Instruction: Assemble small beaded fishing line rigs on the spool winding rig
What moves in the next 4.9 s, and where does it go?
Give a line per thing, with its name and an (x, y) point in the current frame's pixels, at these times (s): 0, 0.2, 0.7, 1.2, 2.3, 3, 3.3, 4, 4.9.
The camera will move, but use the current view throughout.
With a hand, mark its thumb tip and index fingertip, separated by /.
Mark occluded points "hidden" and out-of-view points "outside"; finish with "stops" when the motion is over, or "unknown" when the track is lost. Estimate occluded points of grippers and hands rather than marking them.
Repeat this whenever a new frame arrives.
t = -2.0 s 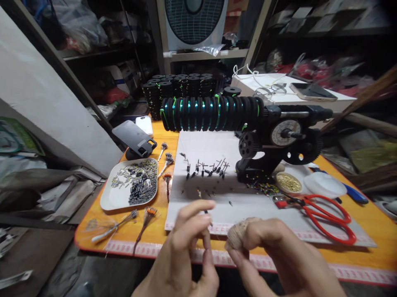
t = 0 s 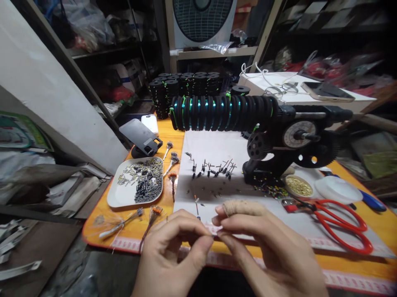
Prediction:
beaded fishing line rig: (198, 215) (198, 217) (195, 219) (196, 219) (195, 217) (191, 214) (192, 214) (194, 215) (191, 218)
left hand: (207, 237)/(213, 245) (206, 236)/(210, 245) (205, 244)/(216, 251) (194, 242)/(207, 253) (206, 241)/(199, 239) (202, 238)/(196, 238) (204, 239)/(199, 241) (203, 248)/(198, 245) (200, 240)/(204, 252)
right hand: (230, 238)/(222, 233) (220, 240)/(212, 241) (225, 243)/(219, 254) (218, 250)/(208, 255) (215, 242)/(205, 244) (208, 237)/(203, 240) (207, 235)/(200, 237) (212, 239)/(204, 243) (220, 233)/(219, 244)

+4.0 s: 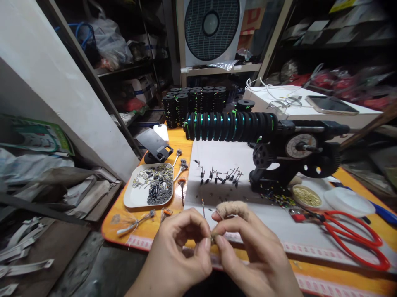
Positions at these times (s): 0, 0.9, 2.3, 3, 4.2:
beaded fishing line rig: (205, 215) (201, 217) (209, 220) (198, 218) (195, 228)
left hand: (213, 245)/(208, 241) (210, 238)/(214, 247) (223, 248)/(224, 258) (214, 239)/(207, 238) (184, 223)/(188, 227)
right hand: (221, 238)/(214, 240) (228, 233)/(227, 242) (223, 246)/(226, 265) (228, 245)/(219, 248) (206, 231)/(205, 233)

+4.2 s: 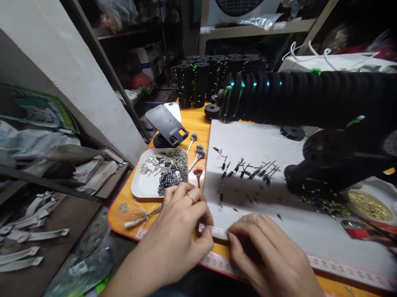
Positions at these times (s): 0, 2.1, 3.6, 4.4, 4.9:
beaded fishing line rig: (218, 231) (249, 230) (298, 255) (277, 250) (271, 248)
red-handled scissors: (383, 235) (383, 235) (383, 235) outside outside
left hand: (203, 224)/(210, 230) (243, 281)/(255, 290) (355, 292)/(334, 286) (309, 287)/outside (301, 280)/outside
right hand: (232, 236)/(230, 240) outside outside outside outside

